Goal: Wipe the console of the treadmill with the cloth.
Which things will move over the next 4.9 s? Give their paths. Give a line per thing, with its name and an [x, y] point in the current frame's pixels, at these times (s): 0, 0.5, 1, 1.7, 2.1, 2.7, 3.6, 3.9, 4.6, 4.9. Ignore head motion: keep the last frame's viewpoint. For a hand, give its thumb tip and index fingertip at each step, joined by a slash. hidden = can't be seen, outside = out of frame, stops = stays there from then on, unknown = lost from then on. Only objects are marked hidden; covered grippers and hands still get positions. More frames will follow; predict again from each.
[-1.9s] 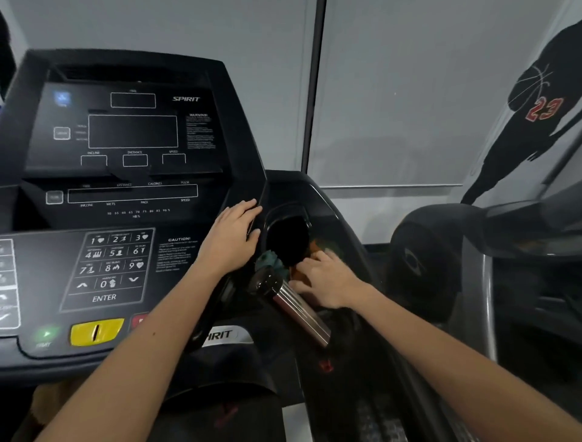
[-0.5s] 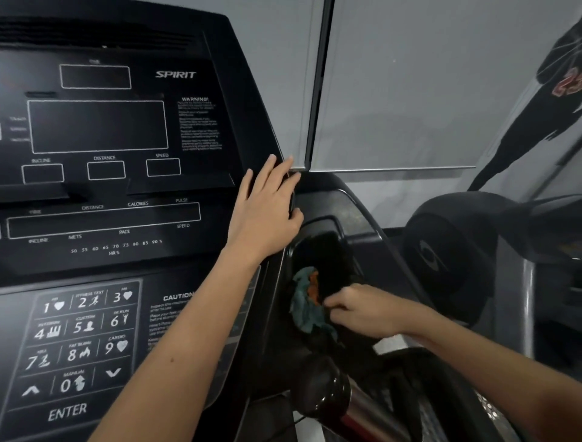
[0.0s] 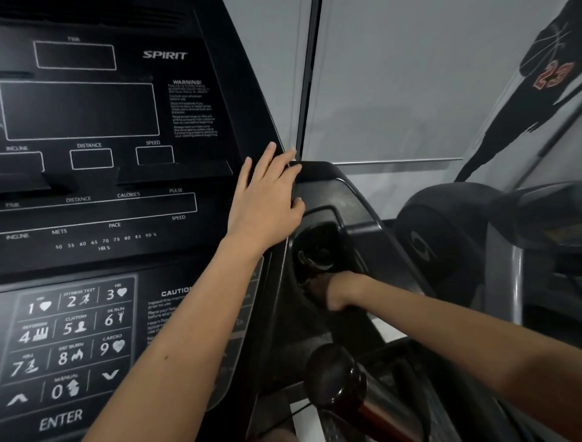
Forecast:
orange and teal cloth: [316, 264] [315, 264] [319, 251] [324, 230] [346, 207] [311, 228] [321, 300] [343, 241] [354, 247] [301, 296]
left hand: [300, 190]/[300, 154] [299, 193]/[302, 159] [300, 194]/[302, 163] [299, 193]/[304, 164] [298, 192]/[304, 166] [298, 190]/[303, 165] [299, 191]/[306, 172] stops
right hand: [323, 306]/[308, 291] [331, 297]/[314, 292] [305, 280]/[307, 281] [300, 263]/[287, 255] [312, 244]/[311, 242] [280, 267]/[282, 216] [352, 318]/[322, 311] [337, 273]/[328, 263] [351, 284]/[349, 263] [313, 307]/[305, 291]

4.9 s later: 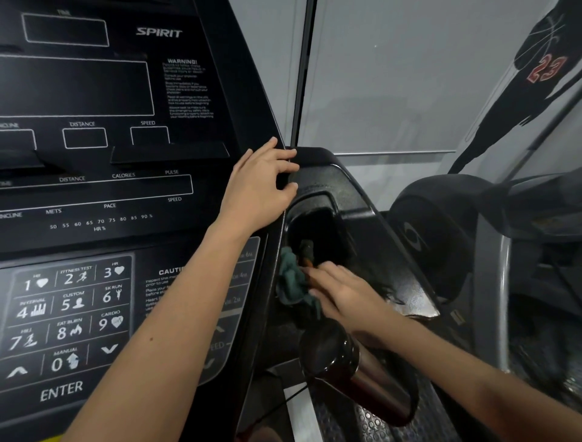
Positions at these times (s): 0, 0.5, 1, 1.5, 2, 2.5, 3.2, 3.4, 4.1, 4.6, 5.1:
orange and teal cloth: [296, 278] [316, 194] [317, 177] [311, 178] [325, 178] [298, 266] [294, 241] [291, 252] [334, 282] [352, 232] [350, 233]
right hand: [309, 289]/[301, 274] [296, 239]/[295, 199] [308, 218]/[309, 194] [307, 227]/[303, 192] [308, 233]/[323, 185] [301, 277]/[282, 262] [286, 266]/[272, 230] [293, 271]/[276, 250] [345, 308]/[312, 289] [343, 266]/[332, 239] [336, 271]/[331, 257]

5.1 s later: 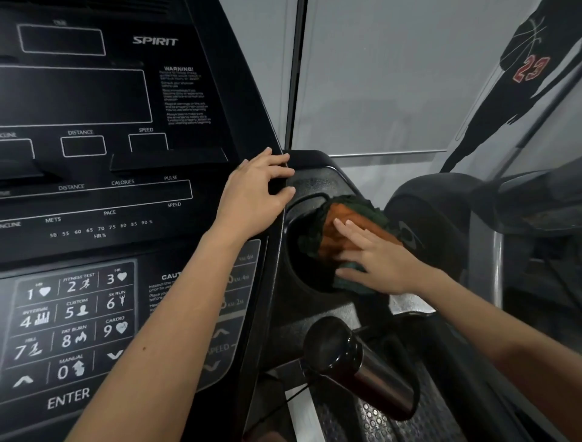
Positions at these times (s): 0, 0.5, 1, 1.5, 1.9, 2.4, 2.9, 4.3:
orange and teal cloth: [347, 233] [296, 278] [326, 286] [315, 246] [345, 275] [317, 249] [311, 273] [301, 255]
left hand: [292, 181]/[294, 162] [290, 181]/[295, 164] [291, 181]/[296, 164] [291, 182]/[298, 165] [289, 184]/[299, 170] [289, 184]/[300, 173] [288, 183]/[300, 171] [291, 184]/[300, 176]
right hand: [335, 271]/[330, 257] [287, 271]/[279, 269] [319, 275]/[322, 286] [318, 288]/[293, 269] [317, 272]/[322, 279] [323, 285]/[297, 254] [308, 270]/[296, 277] [307, 284]/[294, 288]

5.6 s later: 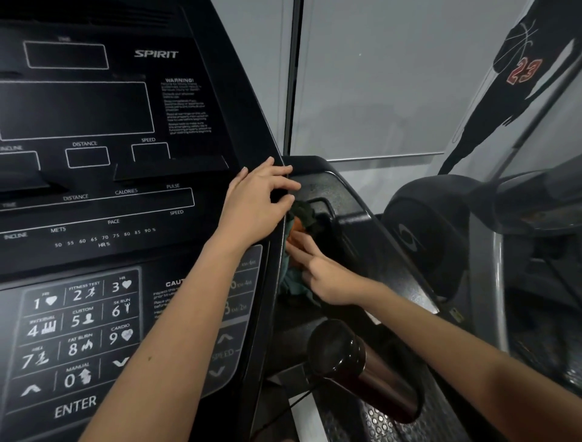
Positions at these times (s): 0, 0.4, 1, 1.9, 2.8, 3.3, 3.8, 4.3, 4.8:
orange and teal cloth: [296, 244] [321, 187] [332, 263] [323, 261] [284, 196] [68, 160] outside outside outside
left hand: [291, 190]/[302, 180] [291, 190]/[300, 180] [287, 215]/[295, 199] [314, 262]/[295, 230] [257, 164]/[247, 144] outside outside outside outside
right hand: [303, 270]/[281, 236] [315, 222]/[318, 201] [335, 269]/[346, 264] [331, 268]/[338, 217] [293, 151]/[327, 155] [106, 122]/[103, 83] outside outside/[12, 31] outside/[26, 53]

